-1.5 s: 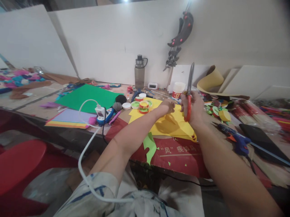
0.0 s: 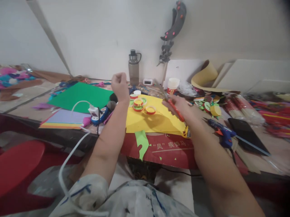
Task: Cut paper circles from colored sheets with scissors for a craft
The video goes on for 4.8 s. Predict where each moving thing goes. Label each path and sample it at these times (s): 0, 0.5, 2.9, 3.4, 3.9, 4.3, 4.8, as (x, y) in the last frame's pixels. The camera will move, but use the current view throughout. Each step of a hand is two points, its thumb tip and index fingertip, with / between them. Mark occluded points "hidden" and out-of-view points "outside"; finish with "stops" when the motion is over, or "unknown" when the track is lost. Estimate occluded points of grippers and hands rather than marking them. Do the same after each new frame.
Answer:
scissors with red and yellow handles: (169, 100) hidden (150, 121) stops
yellow paper with circular cutouts: hidden hidden (169, 111) (167, 106) (163, 99) (152, 82) (151, 84)
left hand: (140, 72)/(138, 77) (155, 85)/(153, 87) (164, 100)/(162, 101) (162, 97)/(158, 99) (157, 90)/(153, 93) (146, 79)/(143, 82) (145, 81)/(142, 83)

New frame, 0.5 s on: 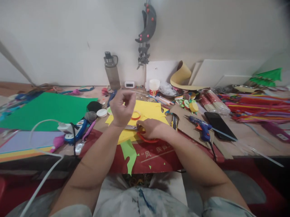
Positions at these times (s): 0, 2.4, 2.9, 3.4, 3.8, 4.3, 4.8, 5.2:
yellow paper with circular cutouts: hidden (153, 115) (150, 111) (145, 105) (133, 88) (131, 90) (127, 87) (125, 86)
light green paper scrap with curved cuts: (129, 153) (129, 153) (129, 153) (129, 153) (129, 153) (131, 154) (130, 184) hidden
left hand: (134, 94)/(133, 95) (147, 106)/(145, 106) (144, 103)/(141, 104) (138, 96)/(135, 100) (126, 86)/(122, 89) (125, 87)/(122, 90) (121, 84)/(117, 88) (119, 86)/(116, 87)

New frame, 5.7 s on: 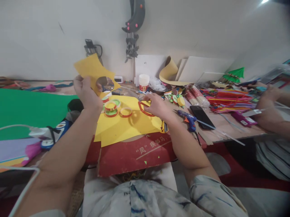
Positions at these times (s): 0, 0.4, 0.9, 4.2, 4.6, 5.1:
scissors with red and yellow handles: (141, 98) (146, 98) (147, 105) stops
red cap with yellow lining: (126, 112) (126, 112) (124, 118) hidden hidden (136, 125)
red cap with green lining: (111, 113) (111, 113) (111, 113) (107, 124) (107, 127) (107, 127)
pale cap with green lining: (99, 109) (99, 109) (99, 109) (99, 109) (100, 110) (109, 118)
yellow paper with circular cutouts: (96, 74) (106, 81) (91, 87) (86, 83) (82, 82) (83, 82)
left hand: (88, 75)/(86, 77) (96, 72)/(95, 80) (83, 82)/(80, 90) (68, 78)/(75, 86) (65, 79)/(71, 85) (68, 78)/(72, 88)
right hand: (146, 107)/(143, 102) (148, 105)/(147, 102) (129, 121)/(129, 121) (115, 120)/(115, 119) (104, 115)/(103, 108) (116, 119)/(118, 118)

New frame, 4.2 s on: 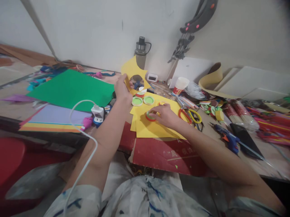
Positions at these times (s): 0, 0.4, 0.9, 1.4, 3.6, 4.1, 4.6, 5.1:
red cap with green lining: (151, 116) (168, 138) stops
pale cap with green lining: (137, 101) (136, 101) (144, 110) (151, 132) stops
yellow paper with circular cutouts: (135, 74) (133, 73) (134, 73) (134, 73) (137, 77) (137, 78) (137, 78) (150, 93)
left hand: (123, 67)/(125, 75) (122, 67)/(123, 74) (124, 67)/(124, 76) (123, 66)/(124, 75) (129, 71)/(128, 78) (129, 71)/(128, 77) (132, 74)/(129, 78) (148, 80)/(148, 82)
right hand: (149, 114)/(148, 113) (138, 107)/(136, 100) (148, 113)/(149, 112) (156, 101)/(157, 95) unknown

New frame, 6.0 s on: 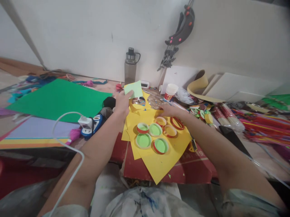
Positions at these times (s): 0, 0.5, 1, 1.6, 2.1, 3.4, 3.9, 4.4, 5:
scissors with red and yellow handles: (176, 121) (176, 121) (176, 121) (179, 114) (194, 99) (216, 119) (199, 121) (184, 115) (187, 119)
red cap with yellow lining: (170, 131) (170, 131) (170, 131) (170, 131) (170, 131) (165, 122) (172, 126) (170, 129) (168, 133)
small red cap with yellow lining: (160, 122) (160, 122) (160, 122) (160, 122) (160, 122) (156, 115) (160, 120) (159, 122) (157, 125)
red cap with green lining: (160, 146) (160, 146) (160, 146) (160, 146) (160, 146) (166, 137) (173, 145) (169, 147) (163, 149)
pale cap with green lining: (143, 141) (143, 141) (143, 141) (143, 141) (143, 141) (146, 137) (155, 147) (150, 148) (145, 150)
pale cap with green lining: (155, 130) (155, 130) (155, 130) (155, 130) (155, 130) (156, 124) (162, 131) (158, 133) (153, 135)
small red cap with green lining: (143, 128) (143, 128) (143, 128) (143, 128) (143, 128) (141, 130) (148, 139) (142, 140) (136, 141)
yellow paper with circular cutouts: (140, 101) (141, 105) (139, 111) (139, 121) (139, 120) (131, 116) (138, 123) (136, 124) (133, 126)
light green paper square: (133, 90) (136, 92) (141, 99) (146, 113) (146, 113) (138, 108) (145, 115) (144, 117) (142, 119)
stack of yellow paper sheets: (156, 142) (156, 142) (156, 142) (156, 142) (156, 142) (154, 130) (161, 137) (157, 140) (153, 143)
left hand: (136, 89)/(132, 89) (139, 90)/(136, 91) (141, 98)/(140, 99) (144, 112)/(142, 109) (144, 112)/(143, 109) (136, 108)/(134, 107) (143, 114)/(143, 112) unknown
right hand: (158, 116)/(157, 111) (156, 118)/(157, 115) (175, 106)/(177, 107) (176, 118)/(177, 114) (187, 102)/(191, 98) (189, 114)/(192, 115) (184, 119)/(187, 119) (177, 115)/(178, 113) (184, 121)/(186, 118)

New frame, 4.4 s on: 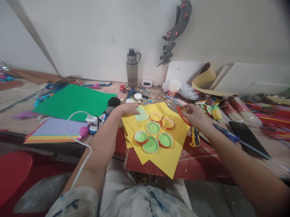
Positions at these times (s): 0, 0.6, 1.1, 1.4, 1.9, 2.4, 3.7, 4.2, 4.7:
scissors with red and yellow handles: (180, 110) (186, 115) (197, 121) (195, 133) (202, 134) (196, 146) stops
red cap with yellow lining: (172, 126) (170, 129) (169, 121) (169, 120) (169, 120) (169, 120) hidden hidden (159, 108)
small red cap with yellow lining: (160, 119) (159, 122) (159, 114) (160, 113) (160, 113) (160, 113) hidden hidden hidden
red cap with green lining: (167, 142) (161, 144) (162, 134) (162, 133) (162, 133) (162, 133) hidden hidden (150, 116)
pale cap with green lining: (152, 144) (146, 146) (146, 134) (145, 132) (145, 132) (145, 132) hidden hidden (140, 111)
pale cap with green lining: (157, 129) (152, 131) (154, 123) (153, 122) (153, 122) (153, 122) hidden hidden (146, 108)
small red cap with green lining: (143, 136) (138, 137) (138, 126) (137, 125) (137, 125) (137, 125) hidden hidden hidden
yellow paper with circular cutouts: (139, 122) (136, 124) (139, 116) (139, 114) (139, 108) (139, 101) (137, 89) hidden hidden
light green paper square: (147, 115) (145, 117) (147, 109) (146, 108) (143, 100) (139, 91) (129, 80) hidden hidden
stack of yellow paper sheets: (160, 137) (156, 140) (155, 127) (155, 127) (155, 127) (154, 126) (148, 108) (147, 103) (150, 114)
right hand: (179, 111)/(181, 109) (187, 117)/(190, 114) (197, 122)/(200, 120) (194, 136)/(195, 132) (201, 137)/(204, 132) (161, 150)/(160, 132) (161, 114)/(157, 108) (163, 106)/(160, 101) (158, 123)/(155, 118)

